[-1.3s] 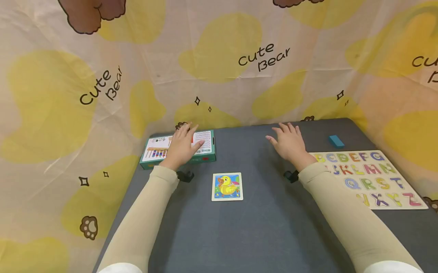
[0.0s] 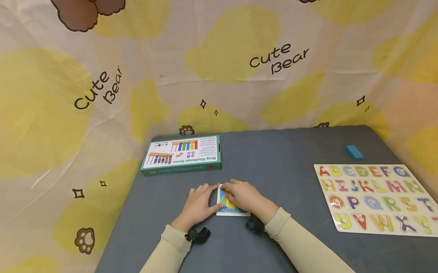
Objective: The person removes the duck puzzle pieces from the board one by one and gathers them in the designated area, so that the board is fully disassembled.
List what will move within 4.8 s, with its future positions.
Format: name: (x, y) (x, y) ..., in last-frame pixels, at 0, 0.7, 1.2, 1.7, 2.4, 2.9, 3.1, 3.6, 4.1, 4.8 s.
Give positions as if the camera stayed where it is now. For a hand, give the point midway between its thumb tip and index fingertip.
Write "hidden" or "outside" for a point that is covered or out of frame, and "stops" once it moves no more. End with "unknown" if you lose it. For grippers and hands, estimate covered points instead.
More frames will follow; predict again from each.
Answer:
blue and orange corner puzzle piece: (225, 192) (225, 192) (225, 192) (224, 191) (227, 190) (228, 189) (229, 186) (257, 168) (251, 164) (250, 164)
right hand: (220, 193) (219, 192) (220, 192) (218, 191) (221, 190) (224, 190) (225, 186) (252, 166) (246, 163) (227, 180)

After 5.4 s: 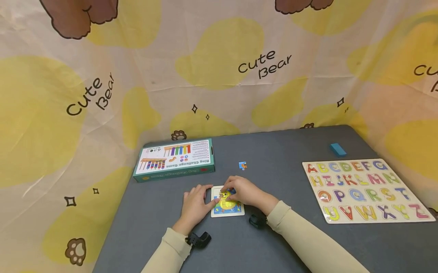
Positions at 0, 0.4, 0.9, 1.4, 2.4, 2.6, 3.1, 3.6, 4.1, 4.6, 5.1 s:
yellow duck head puzzle piece: (227, 193) (228, 190) (251, 164) (255, 164) stops
blue and pink corner puzzle piece: (235, 192) (235, 192) (235, 192) (235, 192) (235, 192) (235, 192) (235, 192) (233, 193) (233, 193) (232, 191) (237, 180)
left hand: (213, 193) (213, 193) (213, 193) (214, 193) (213, 194) (212, 194) (211, 194) (212, 195) (215, 196) (221, 208) (221, 210)
right hand: (221, 198) (221, 191) (246, 165) (252, 164) (251, 166) (250, 166) (226, 197) (227, 196) (226, 194) (225, 195) (233, 181)

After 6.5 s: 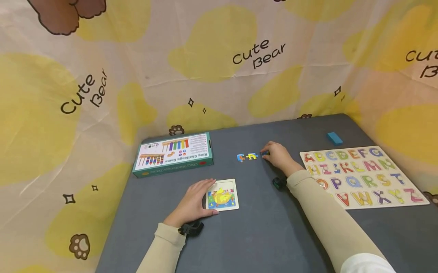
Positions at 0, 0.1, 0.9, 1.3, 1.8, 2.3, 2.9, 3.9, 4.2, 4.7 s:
blue, green and yellow edge puzzle piece: (214, 196) (214, 196) (214, 196) (212, 196) (212, 196) (212, 196) (214, 188) (243, 171) stops
left hand: (214, 197) (214, 197) (208, 196) (208, 196) (207, 192) stops
right hand: (259, 155) (259, 155) (214, 190) (209, 195) (208, 196) (209, 197) (211, 187) (240, 174) (239, 172) (219, 183)

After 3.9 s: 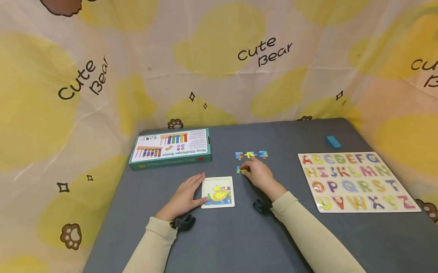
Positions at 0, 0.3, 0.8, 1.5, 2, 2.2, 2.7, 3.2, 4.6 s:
yellow duck body puzzle piece: (218, 193) (218, 193) (218, 193) (218, 193) (217, 191) (218, 191) (218, 190) (218, 189) (254, 168)
left hand: (204, 188) (204, 188) (204, 188) (204, 188) (204, 188) (204, 188) (204, 188) (210, 203) (214, 207)
right hand: (238, 172) (237, 170) (217, 180) (211, 192) (212, 191) (211, 191) (211, 189) (213, 191) (251, 171)

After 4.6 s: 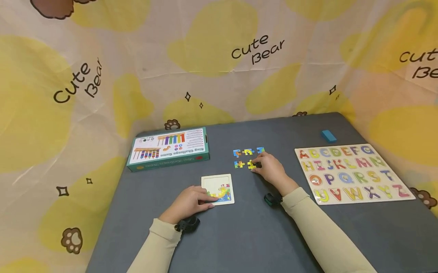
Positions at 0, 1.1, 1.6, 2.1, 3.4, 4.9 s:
pink and yellow duck tail puzzle piece: (226, 188) (225, 189) (224, 187) (258, 158) (261, 159) (263, 159)
left hand: (213, 204) (212, 202) (213, 203) (213, 204) (213, 202) (208, 190)
right hand: (249, 168) (219, 192) (218, 191) (251, 162) (253, 161) (210, 191)

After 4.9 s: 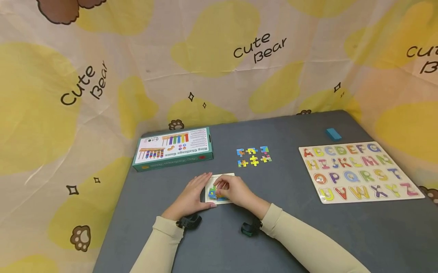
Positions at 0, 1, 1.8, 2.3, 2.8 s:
blue and green corner puzzle piece: (213, 195) (244, 176) stops
yellow and blue duck belly puzzle piece: (222, 198) (222, 198) (221, 195) (230, 183) (260, 176)
right hand: (213, 190) (240, 178) (215, 200) (226, 183) (256, 177)

